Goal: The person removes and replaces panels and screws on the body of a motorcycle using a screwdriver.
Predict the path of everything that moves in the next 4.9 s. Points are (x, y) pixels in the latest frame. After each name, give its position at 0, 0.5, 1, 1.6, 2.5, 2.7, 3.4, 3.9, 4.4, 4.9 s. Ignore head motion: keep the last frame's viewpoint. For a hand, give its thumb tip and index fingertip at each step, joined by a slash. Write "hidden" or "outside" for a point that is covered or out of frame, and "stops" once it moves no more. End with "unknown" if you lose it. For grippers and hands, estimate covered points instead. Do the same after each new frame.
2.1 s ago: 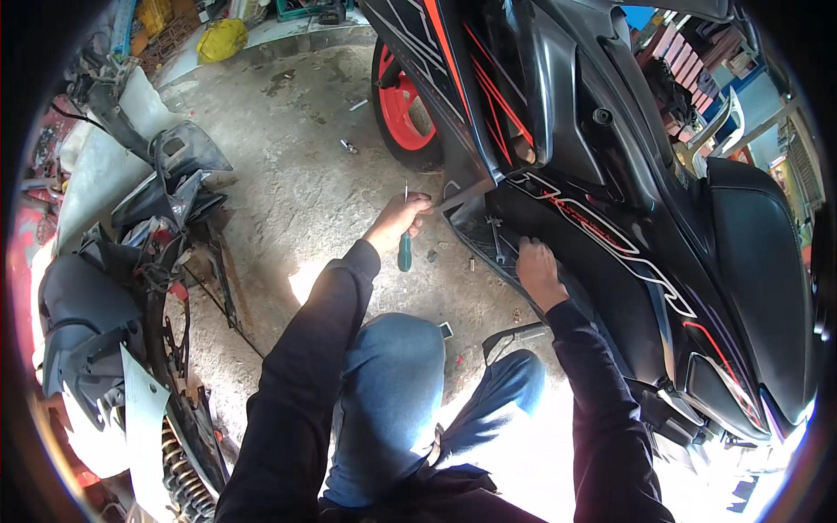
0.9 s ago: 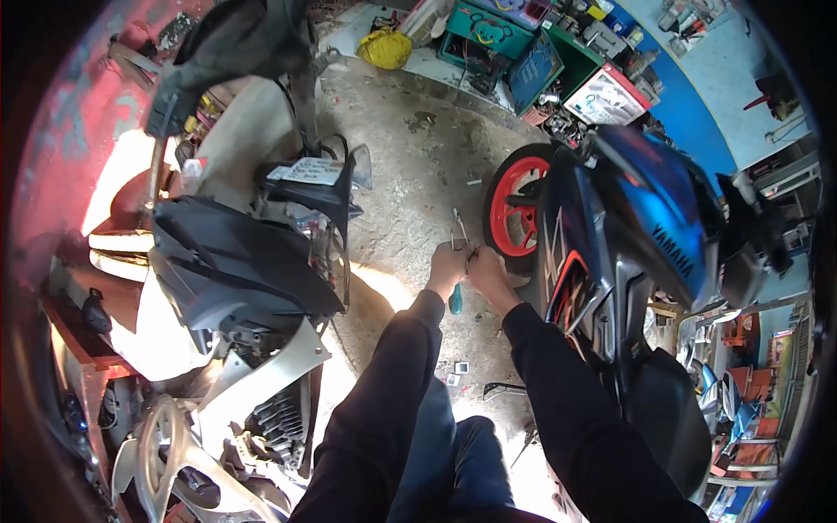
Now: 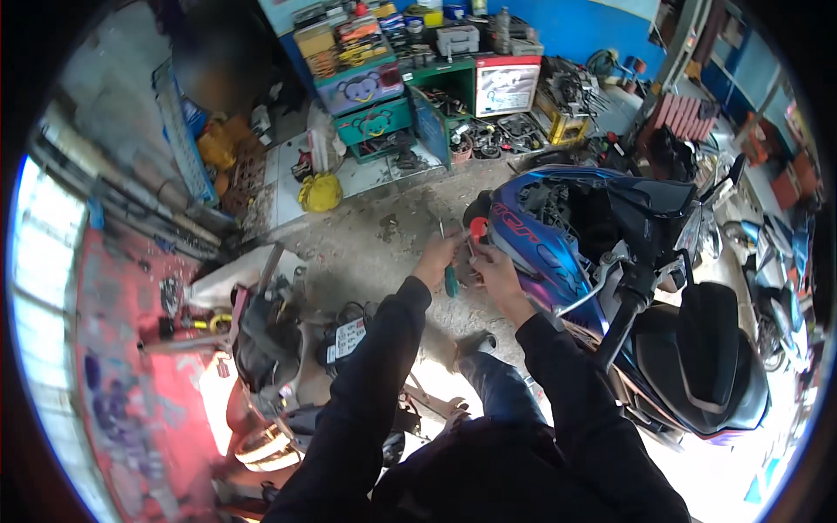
green-handled screwdriver: (450, 272) hidden hidden hidden (502, 292) (509, 297) (532, 315) (534, 318) (533, 313) (529, 308)
metal hex key: (471, 248) (532, 207) (547, 212) (527, 256) (503, 302) (511, 305) (528, 318) stops
left hand: (467, 232)/(468, 236) (536, 189)/(537, 193) (557, 207)/(551, 209) (485, 247)/(485, 253) (507, 309)/(507, 310) (514, 312)/(513, 315) (527, 321)/(530, 324) (529, 322)/(532, 325) (529, 316)/(533, 319) (525, 310)/(530, 314)
right hand: (471, 263)/(467, 252) (527, 218)/(533, 204) (542, 223)/(552, 220) (464, 256)/(470, 257) (492, 299)/(495, 300) (501, 302)/(503, 302) (517, 313)/(519, 313) stops

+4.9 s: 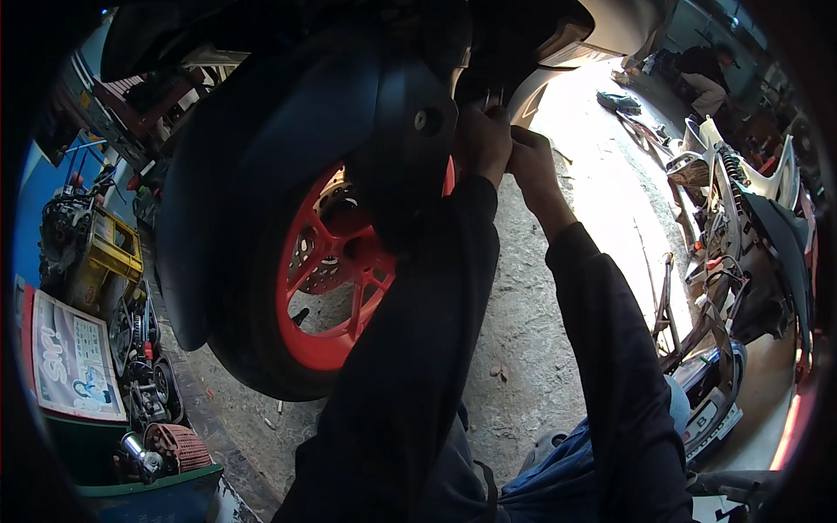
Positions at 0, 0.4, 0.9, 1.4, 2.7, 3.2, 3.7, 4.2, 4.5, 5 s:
green-handled screwdriver: (485, 110) (486, 103) (487, 98) (488, 84) (505, 133) (490, 164) (504, 163) (503, 160) (505, 168) (492, 219)
metal hex key: (502, 105) (506, 98) (508, 103) hidden (520, 162) (524, 149) (520, 143) (518, 141) (521, 141) (519, 165)
left hand: (499, 107)/(495, 104) (504, 101)/(495, 95) (505, 96)/(497, 93) (511, 79)/(497, 67) (506, 84)/(505, 94) (491, 112)/(486, 124) (482, 110)/(482, 119) (481, 107)/(483, 117) (481, 119)/(483, 130) (486, 169)/(492, 175)
right hand: (499, 137)/(489, 134) (504, 130)/(493, 126) (509, 125)/(496, 125) (507, 130)/(501, 140) (531, 155)/(523, 162) (531, 174)/(527, 181) (528, 164)/(526, 175) (525, 159)/(523, 169) (527, 163)/(523, 171) (524, 183)/(521, 192)

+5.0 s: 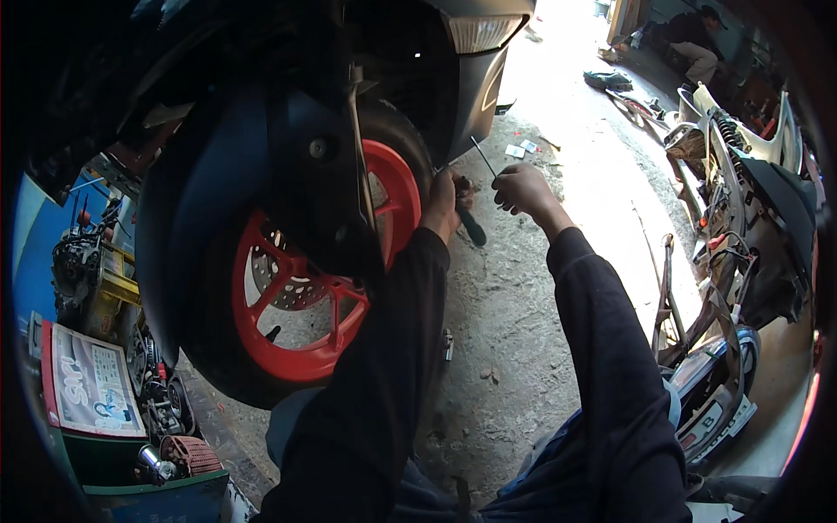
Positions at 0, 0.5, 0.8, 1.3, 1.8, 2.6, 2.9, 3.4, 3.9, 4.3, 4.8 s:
green-handled screwdriver: (467, 220) (463, 225) (468, 227) (469, 231) (462, 211) hidden hidden (449, 187) (454, 184) (447, 171) (447, 172)
metal hex key: (488, 161) (472, 171) (463, 182) hidden hidden (426, 166) (450, 164) (435, 180) (436, 177) (425, 180) hidden
left hand: (456, 169)/(462, 175) (455, 184)/(463, 183) (460, 182)/(468, 182) (445, 141)/(452, 162) (466, 164)/(450, 176) (432, 186)/(418, 182) (451, 179)/(443, 185) (450, 185)/(435, 203) (446, 179)/(437, 196) (430, 182)/(427, 195) (447, 203)/(440, 198)
right hand: (494, 179)/(493, 188) (485, 186)/(484, 195) (480, 197)/(473, 198) (477, 241)/(470, 233) (466, 217)/(460, 220) (407, 204)/(417, 187) (432, 191)/(432, 184) (442, 189)/(435, 189) (443, 184)/(436, 186) (436, 172)/(434, 176) (440, 179)/(443, 180)

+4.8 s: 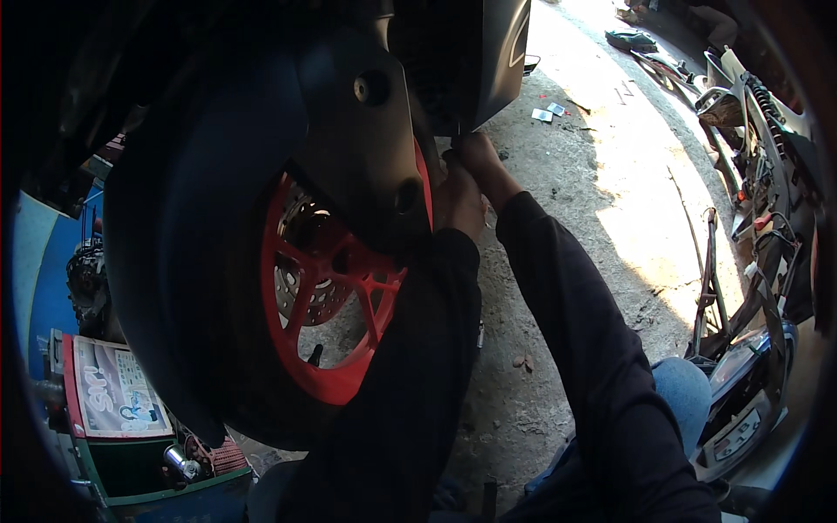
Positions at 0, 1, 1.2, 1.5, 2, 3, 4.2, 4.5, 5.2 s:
green-handled screwdriver: (459, 141) (448, 140) (448, 133) (446, 134) (450, 138) (456, 146) (464, 143) (448, 145) (442, 141)
left hand: (462, 175)/(454, 170) (428, 144)/(438, 162) (428, 133)/(436, 159) (415, 142)/(429, 159) (433, 167)/(430, 173) (434, 154)/(458, 163) (433, 147)/(451, 165) (434, 153)/(446, 165) (434, 173)/(424, 178)
right hand: (451, 149)/(455, 150) (436, 132)/(434, 139) (432, 128)/(426, 137) (440, 126)/(435, 138) (433, 137)/(440, 138) (442, 136)/(444, 137) (440, 122)/(442, 128) stops

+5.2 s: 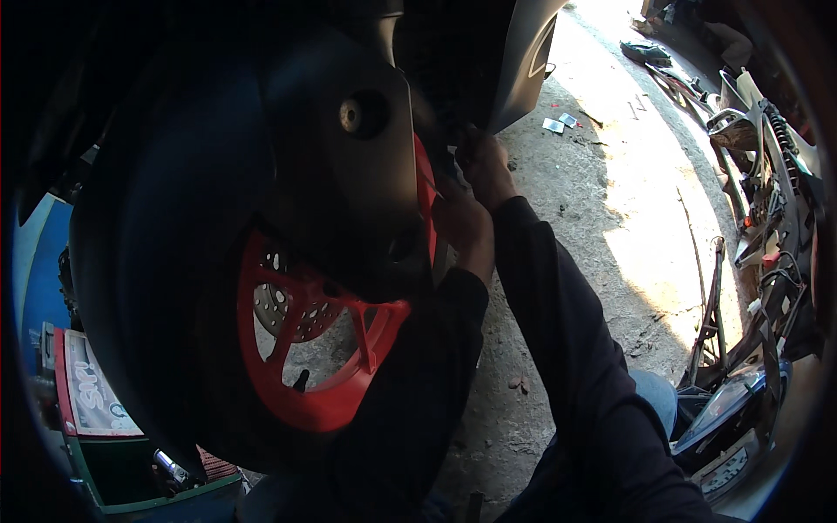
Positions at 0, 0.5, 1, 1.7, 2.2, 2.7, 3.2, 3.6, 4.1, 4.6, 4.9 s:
green-handled screwdriver: (464, 146) (466, 148) (474, 159) (475, 162) (479, 157) (469, 164) (518, 151) (522, 144) (539, 175) (545, 188) (566, 193)
metal hex key: hidden (439, 192) (452, 176) (454, 178) (456, 187) (451, 165) (447, 145) (455, 126) (455, 139) (511, 203) (512, 182)
left hand: (455, 181)/(443, 185) (456, 184)/(456, 192) (476, 166)/(476, 186) (479, 165)/(455, 162) (455, 161)/(486, 183) (456, 173)/(491, 195) (477, 139)/(469, 144) (466, 120)/(464, 124) (471, 122)/(480, 128) (512, 176)/(515, 192) (524, 154)/(536, 156)
right hand: (462, 125)/(465, 127) (477, 120)/(473, 124) (477, 131)/(468, 130) (474, 128)/(468, 130) (473, 126)/(471, 127) (459, 138)/(468, 149) (498, 134)/(502, 143) (504, 140)/(511, 148) (492, 131)/(499, 144) (511, 169)/(511, 169) (536, 147)/(528, 146)

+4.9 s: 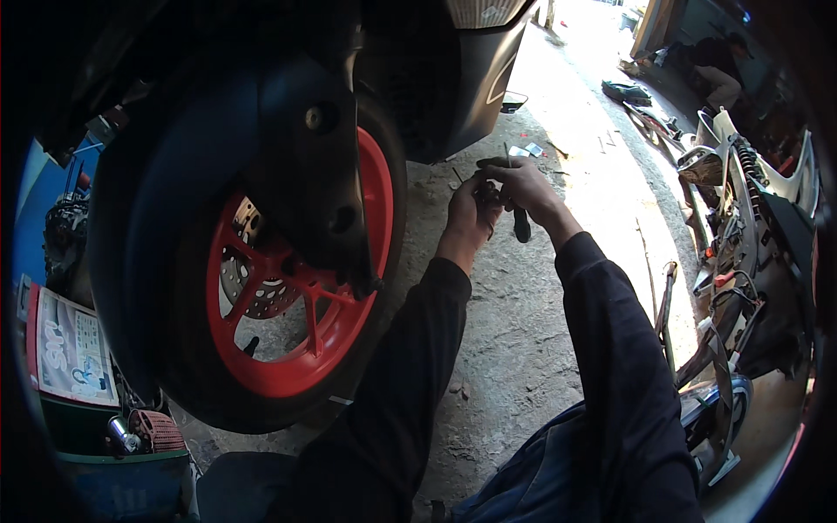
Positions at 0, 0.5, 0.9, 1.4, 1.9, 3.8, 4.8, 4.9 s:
green-handled screwdriver: (518, 212) (550, 218) (522, 182) (504, 174) (509, 134) (493, 207) (514, 179) (512, 179)
metal hex key: (471, 199) (491, 192) (495, 156) (486, 179) (460, 193) hidden (507, 181) (505, 179)
left hand: (484, 175)/(494, 178) (488, 162)/(493, 160) (502, 140)/(510, 141) (466, 135)/(470, 131) (442, 160)/(452, 152) (494, 197)/(496, 205) (515, 164)/(518, 175) (514, 160)/(518, 172)
right hand: (494, 168)/(488, 168) (521, 173)/(521, 186) (525, 154)/(506, 157) (534, 141)/(508, 141) (522, 90)/(502, 94) (507, 198)/(503, 200) (539, 166)/(538, 163) (536, 158)/(536, 155)

